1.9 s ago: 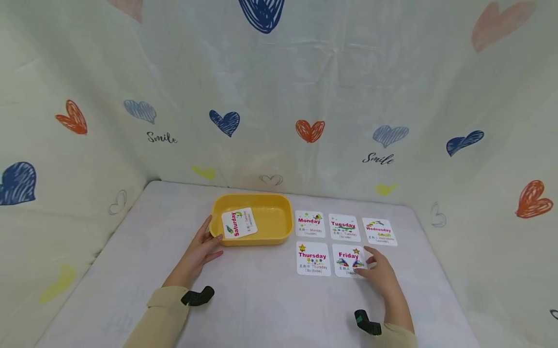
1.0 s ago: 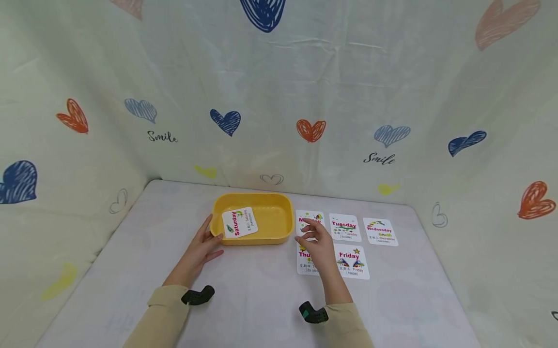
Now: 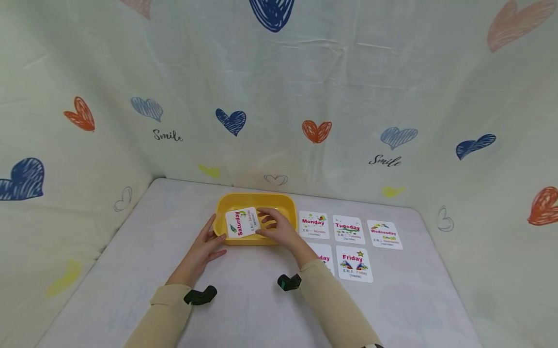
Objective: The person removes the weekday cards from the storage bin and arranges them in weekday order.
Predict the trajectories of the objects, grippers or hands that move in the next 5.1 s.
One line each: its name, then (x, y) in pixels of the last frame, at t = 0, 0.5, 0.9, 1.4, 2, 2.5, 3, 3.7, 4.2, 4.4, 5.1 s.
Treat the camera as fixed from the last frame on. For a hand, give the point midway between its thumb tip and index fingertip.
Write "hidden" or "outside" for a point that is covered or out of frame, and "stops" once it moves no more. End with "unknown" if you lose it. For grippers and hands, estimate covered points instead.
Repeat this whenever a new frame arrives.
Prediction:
white Saturday card: (242, 222) (243, 223) (243, 223) (243, 223) (243, 223) (245, 224) (246, 224) (245, 222) (256, 217) (260, 216) (283, 224)
right hand: (253, 222) (248, 222) (246, 222) (247, 220) (247, 221) (249, 222) (254, 219) (254, 214) (268, 209) (273, 208) (298, 217)

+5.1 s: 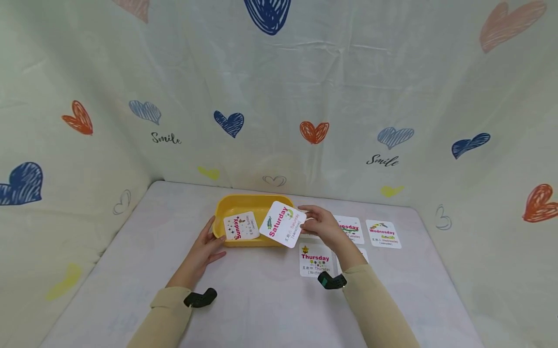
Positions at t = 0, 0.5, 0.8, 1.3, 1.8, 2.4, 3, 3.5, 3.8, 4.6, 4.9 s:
white Saturday card: (282, 224) (296, 234) (311, 237) (333, 246) (361, 255) (385, 266) (395, 268) stops
right hand: (297, 217) (311, 232) (325, 238) (348, 251) (376, 266) (402, 281) (413, 284) (416, 284) (415, 285) (395, 270) (371, 258)

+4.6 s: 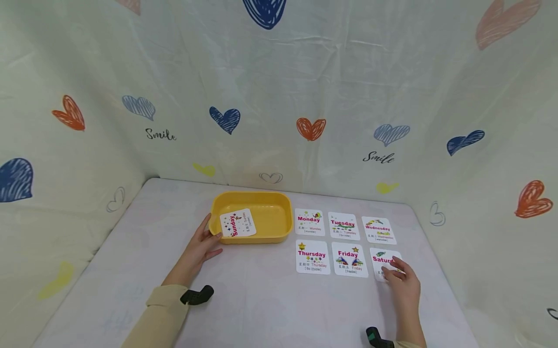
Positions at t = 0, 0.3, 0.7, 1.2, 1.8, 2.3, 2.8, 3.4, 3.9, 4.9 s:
right hand: (390, 266) (367, 255) (342, 247) (311, 232) (271, 227) (255, 219) (246, 217) (240, 219) stops

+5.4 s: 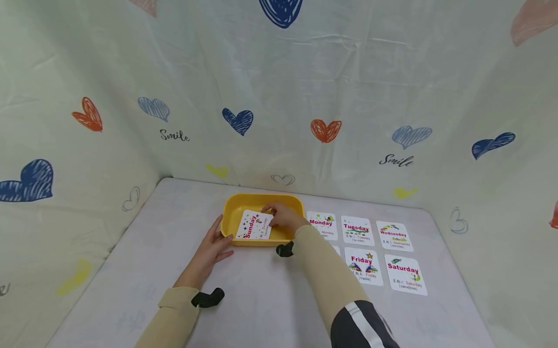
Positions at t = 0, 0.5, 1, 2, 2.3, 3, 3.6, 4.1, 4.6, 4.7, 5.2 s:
white Sunday card: (255, 225) (257, 219) (263, 217) (290, 213) (302, 225) (324, 253) (330, 279) (332, 286) (327, 299) (329, 300) (330, 306)
right hand: (261, 221) (266, 214) (273, 212) (305, 217) (318, 231) (340, 262) (347, 283) (341, 299) (337, 311) (339, 314) (338, 321)

